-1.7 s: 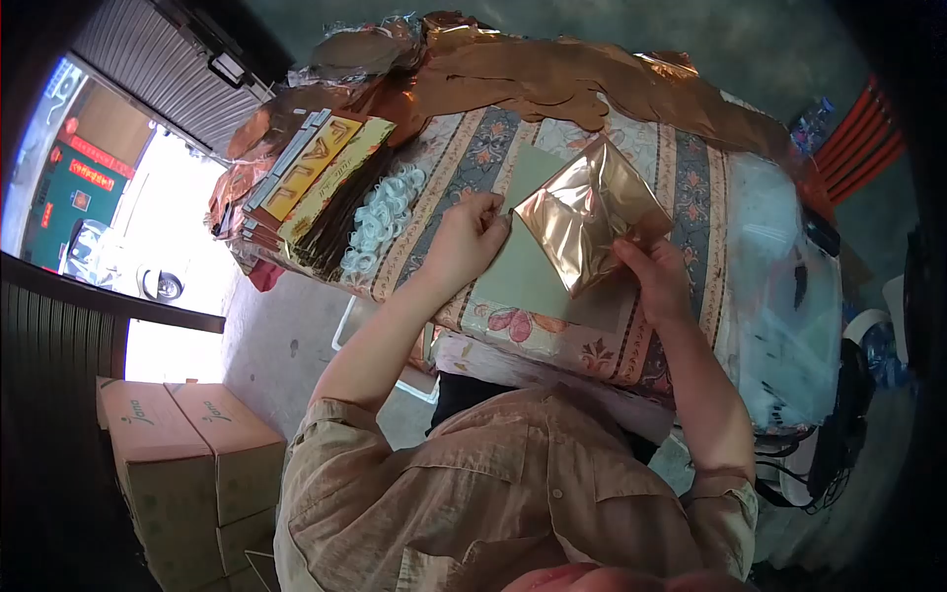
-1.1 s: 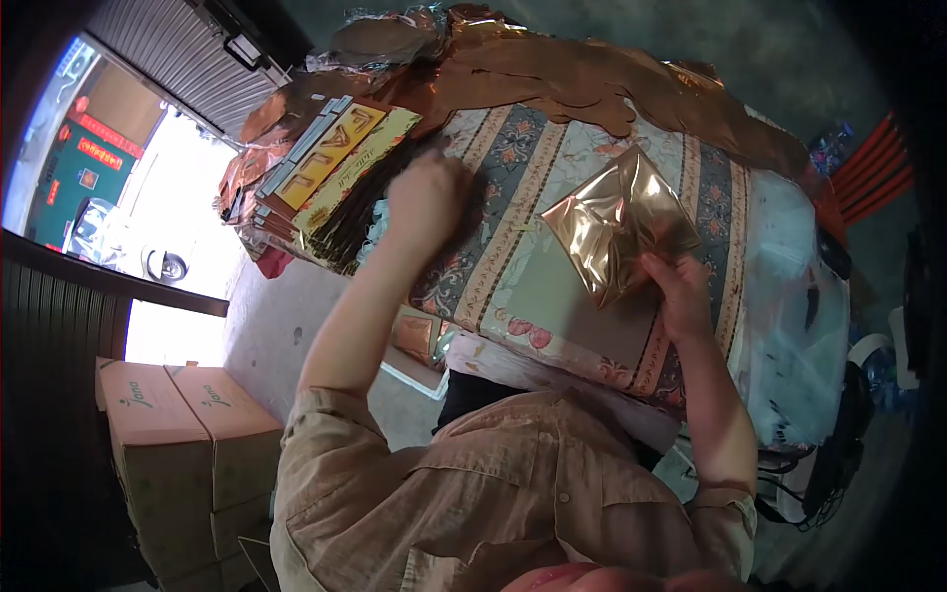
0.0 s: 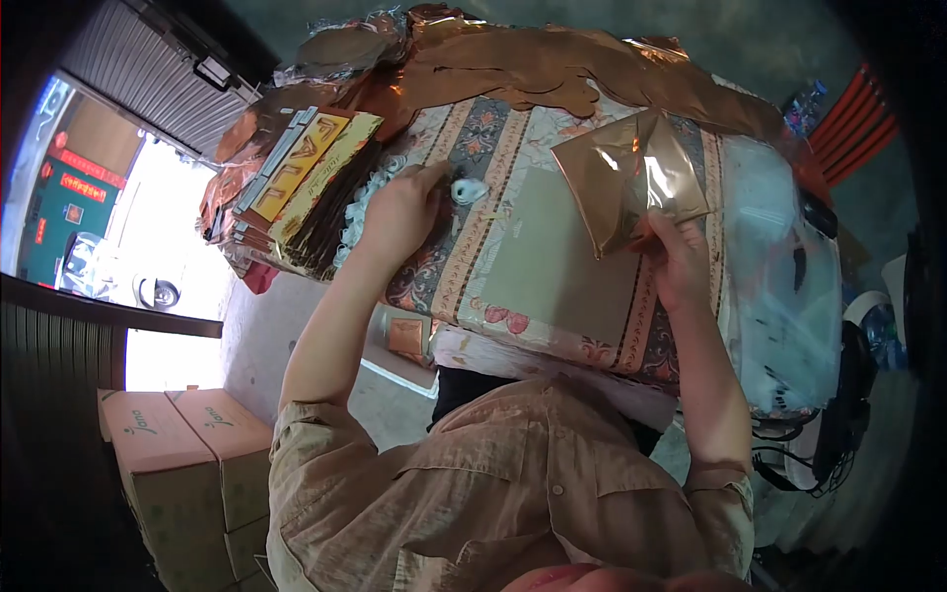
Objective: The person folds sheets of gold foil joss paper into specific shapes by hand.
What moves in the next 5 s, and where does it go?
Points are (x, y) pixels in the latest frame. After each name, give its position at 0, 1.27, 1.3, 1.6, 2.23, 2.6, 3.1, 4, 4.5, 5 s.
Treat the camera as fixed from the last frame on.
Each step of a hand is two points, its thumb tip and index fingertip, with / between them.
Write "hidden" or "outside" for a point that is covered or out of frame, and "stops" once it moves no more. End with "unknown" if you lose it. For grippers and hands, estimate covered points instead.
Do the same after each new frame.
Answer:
folded gold foil sheet: (629, 178) (637, 175) (639, 176) (651, 169) (632, 193) (623, 208) (607, 201) (639, 180) (646, 178) (610, 256)
pale green backing card: (565, 255) (565, 255) (565, 255) (565, 255) (565, 255) (565, 255) (565, 255) (565, 255) (565, 255) (581, 272)
white ribbon coil: (469, 191) (532, 208) (550, 220) (564, 249) (564, 249) (564, 249) (564, 249) (570, 241) (559, 239) hidden
left hand: (446, 192)/(446, 180) (529, 212)/(526, 205) (545, 227)/(543, 218) (537, 261)/(544, 237) (516, 249)/(518, 229) (508, 242)/(509, 228) (496, 272)/(487, 253) (560, 250)/(559, 231) (516, 299)/(521, 261) (514, 314)/(523, 283)
right hand: (656, 211)/(651, 214) (663, 210)/(656, 209) (665, 210)/(658, 210) (678, 208)/(673, 210) (673, 223)/(666, 220) (660, 238)/(654, 236) (633, 221)/(627, 213) (665, 210)/(657, 208) (675, 208)/(666, 214) (652, 266)/(641, 260)

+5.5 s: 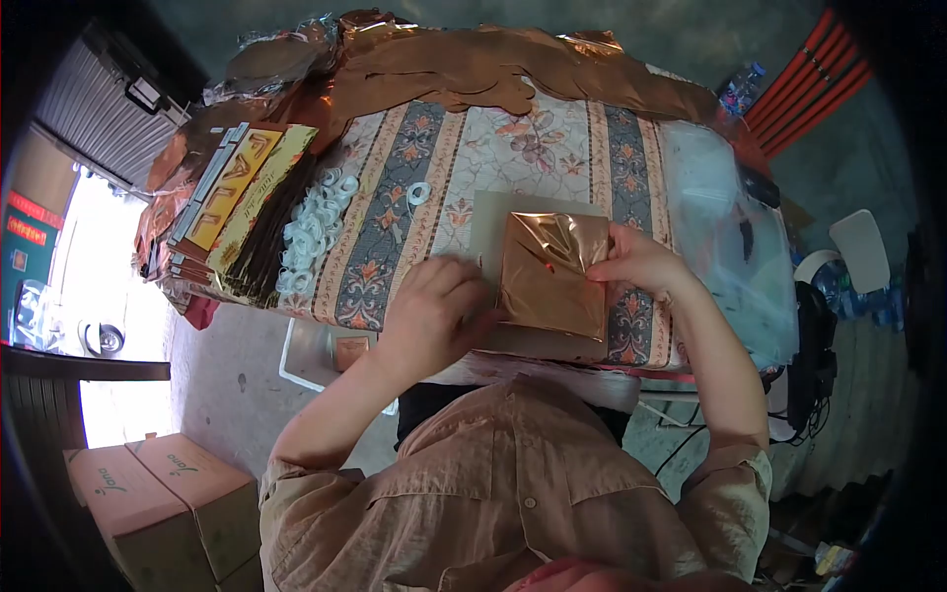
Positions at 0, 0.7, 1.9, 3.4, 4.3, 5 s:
folded gold foil sheet: (555, 274) (555, 276) (556, 279) (590, 263) stops
pale green backing card: (540, 272) (539, 273) (543, 276) (574, 265) stops
clear plastic bag with printed warning: hidden hidden hidden hidden (734, 240) (696, 184)
left hand: (485, 319)/(487, 286) (535, 303)/(541, 260) (511, 327)/(532, 257) (376, 169)/(369, 166) (726, 293)/(726, 285) (678, 170)/(672, 156)
right hand: (586, 274)/(577, 242) (598, 277)/(613, 216) (590, 282)/(591, 223) (591, 259)/(602, 213) stops

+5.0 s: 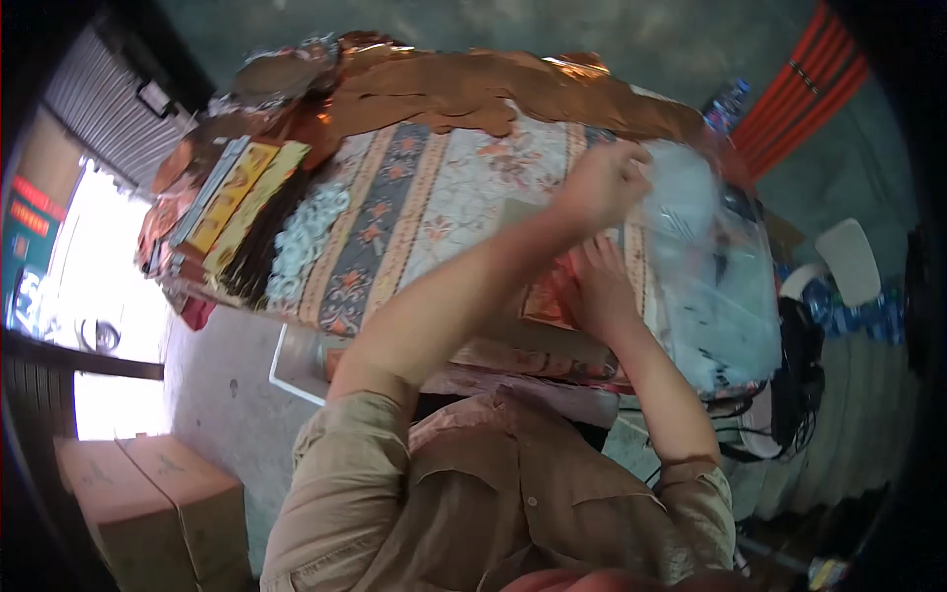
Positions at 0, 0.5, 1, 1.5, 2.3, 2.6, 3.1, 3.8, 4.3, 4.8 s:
folded gold foil sheet: (562, 286) (562, 286) (562, 286) (562, 286) (534, 270) stops
pale green backing card: (545, 284) (545, 284) (545, 284) (547, 279) (519, 271) stops
clear plastic bag with printed warning: (669, 200) (398, 216) (406, 238) (412, 256) (412, 256) (406, 235) (412, 235) (412, 234) (411, 237) (411, 244)
left hand: (645, 186)/(640, 173) (371, 258)/(371, 246) (385, 309)/(370, 283) (505, 250)/(496, 220) (473, 243)/(472, 232) (440, 254)/(436, 233) (434, 268)/(435, 241) (439, 268)/(438, 244) (432, 266)/(444, 247) (448, 278)/(444, 254)

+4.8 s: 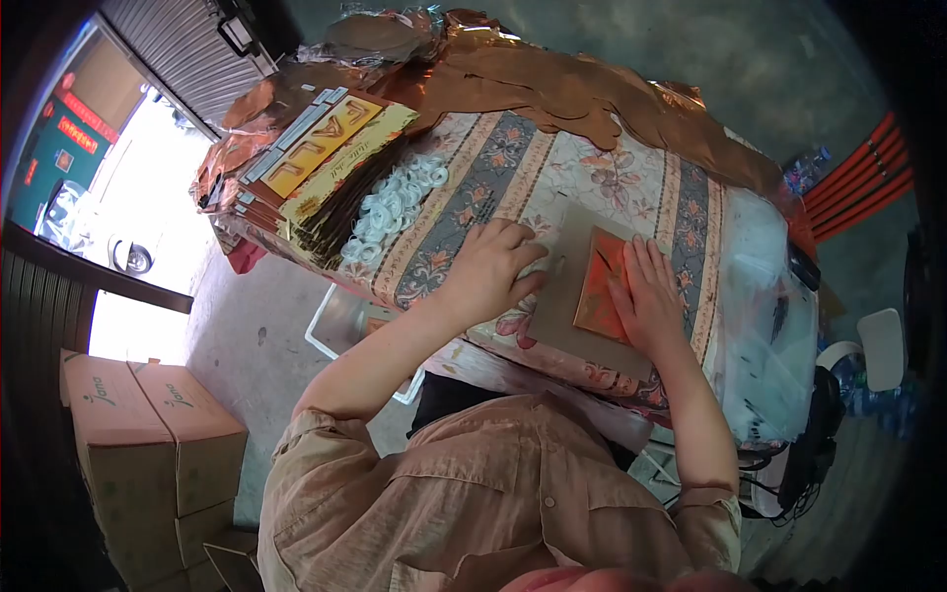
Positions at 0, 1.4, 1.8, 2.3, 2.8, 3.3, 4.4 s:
clear plastic bag with printed warning: (506, 237) (504, 244) (506, 244) (511, 239) (511, 241) (512, 250) (520, 264)

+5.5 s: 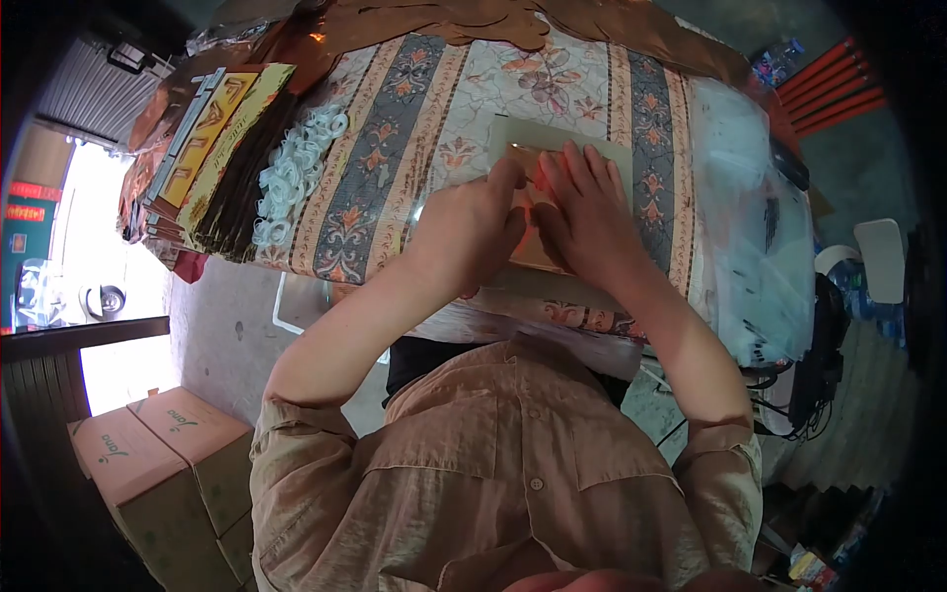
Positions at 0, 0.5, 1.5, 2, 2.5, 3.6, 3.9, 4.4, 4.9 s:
folded gold foil sheet: (550, 209) (547, 210) (563, 214) (555, 211) (537, 210) (509, 214) (515, 218) stops
pale green backing card: (553, 209) (550, 211) (555, 214) (547, 211) (533, 213) (493, 217) (502, 217) stops
clear plastic bag with printed warning: (466, 216) (479, 208) (516, 204) (521, 207) (512, 209) (500, 213) (511, 216) (514, 224) (516, 222)
left hand: (515, 212)/(510, 188) (511, 243)/(515, 158) (519, 249)/(523, 163) (523, 256)/(530, 162) (515, 270)/(527, 163) (486, 267)/(509, 162) (495, 268)/(511, 162) unknown
right hand: (544, 207)/(547, 155) (543, 205)/(548, 152) (610, 288)/(617, 170) unknown

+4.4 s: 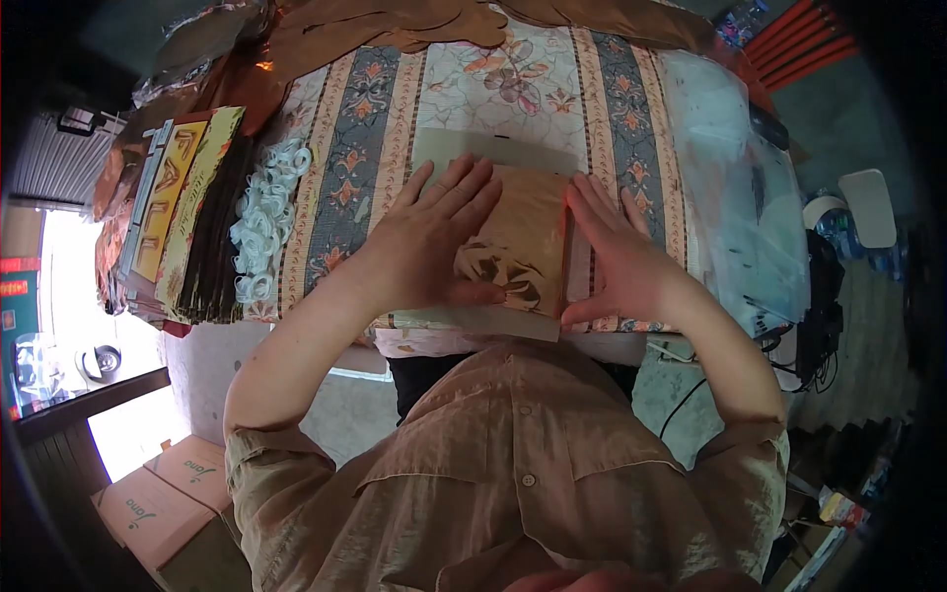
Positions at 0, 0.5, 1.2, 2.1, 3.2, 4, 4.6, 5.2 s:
folded gold foil sheet: (507, 238) (508, 237) (488, 236) (473, 233) (494, 208) (469, 192) stops
pale green backing card: (488, 234) (492, 234) (474, 234) (457, 231) (490, 198) (469, 184) stops
clear plastic bag with printed warning: (503, 238) (505, 237) (488, 236) (476, 234) (496, 212) (471, 197) stops
right hand: (566, 314)/(573, 182) (556, 307)/(568, 188) (544, 304)/(553, 186) (523, 298)/(529, 181) (582, 261)/(588, 233) (528, 243)/(532, 241) (557, 248)/(557, 235) (540, 236)/(543, 229)

